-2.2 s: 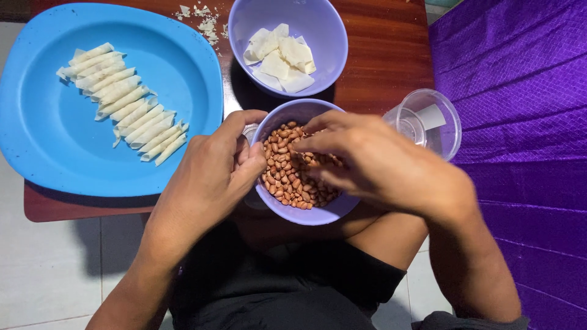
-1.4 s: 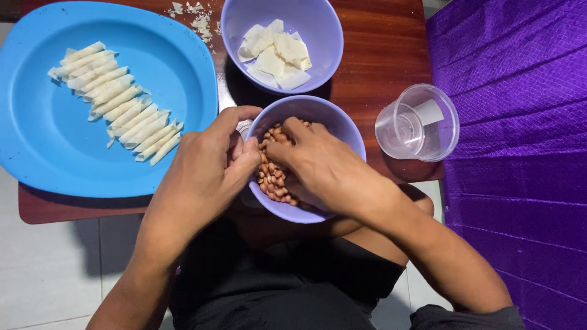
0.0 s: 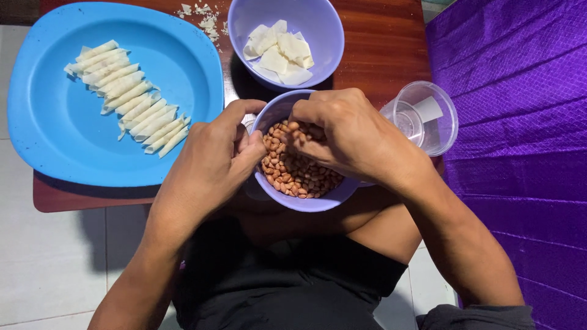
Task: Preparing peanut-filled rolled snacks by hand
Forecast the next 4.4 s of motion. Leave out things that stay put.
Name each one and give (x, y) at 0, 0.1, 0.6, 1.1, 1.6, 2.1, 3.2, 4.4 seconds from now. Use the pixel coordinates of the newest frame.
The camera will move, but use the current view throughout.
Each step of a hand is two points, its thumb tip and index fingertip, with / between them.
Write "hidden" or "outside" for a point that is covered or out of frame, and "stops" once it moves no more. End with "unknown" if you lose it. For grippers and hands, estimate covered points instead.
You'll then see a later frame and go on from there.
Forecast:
purple bowl of peanuts: (305, 151) (306, 151) (304, 152) (308, 153) (309, 154) (322, 157) (315, 153) (300, 151)
left hand: (262, 145)/(261, 110) (262, 146)/(262, 112) (260, 147)/(262, 110) (259, 144)/(265, 114) (273, 132)/(264, 89) (327, 170)/(333, 148) (321, 115)/(332, 101) (261, 165)/(259, 101)
right hand: (295, 145)/(304, 132) (298, 144)/(303, 128) (310, 158)/(294, 135) (309, 166)/(283, 144) (366, 142)/(333, 118) (386, 153)/(367, 154) (363, 165)/(356, 157) (313, 151)/(299, 125)

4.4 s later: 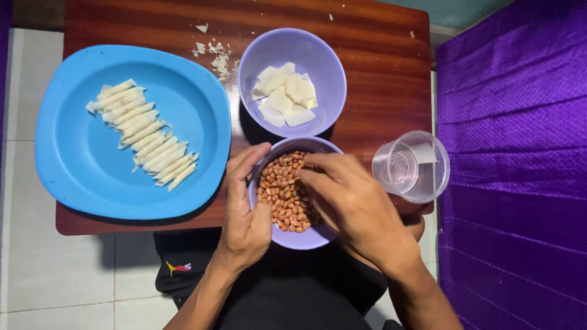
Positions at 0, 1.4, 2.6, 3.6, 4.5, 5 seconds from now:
purple bowl of peanuts: (300, 192) (304, 202) (303, 192) (309, 196) stops
left hand: (262, 206)/(263, 149) (245, 151)/(249, 122) (260, 190)/(264, 151) (320, 226)/(334, 183) (299, 218)/(302, 208) (321, 204)/(324, 183)
right hand: (311, 197)/(299, 173) (289, 120)/(291, 112) (292, 223)/(266, 164) (353, 197)/(354, 172) (356, 193)/(350, 174) (355, 195)/(348, 177)

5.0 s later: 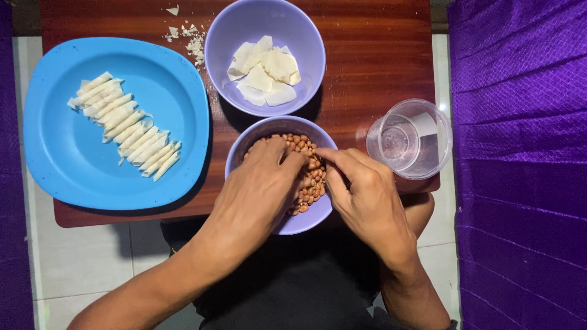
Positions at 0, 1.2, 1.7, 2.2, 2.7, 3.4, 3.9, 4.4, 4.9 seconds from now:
left hand: (294, 181)/(296, 160) (246, 152)/(279, 136) (248, 160)/(277, 136) (245, 162)/(273, 137) (249, 158)/(272, 136) (245, 150)/(277, 136) (275, 183)/(290, 168) (314, 187)/(310, 179) (295, 161)/(294, 150)
right hand: (329, 170)/(321, 151) (272, 184)/(274, 172) (281, 178)/(277, 165) (280, 183)/(271, 159) (274, 179)/(271, 167) (290, 183)/(280, 164) (336, 160)/(335, 136) (339, 158)/(328, 133) (342, 157)/(326, 130)

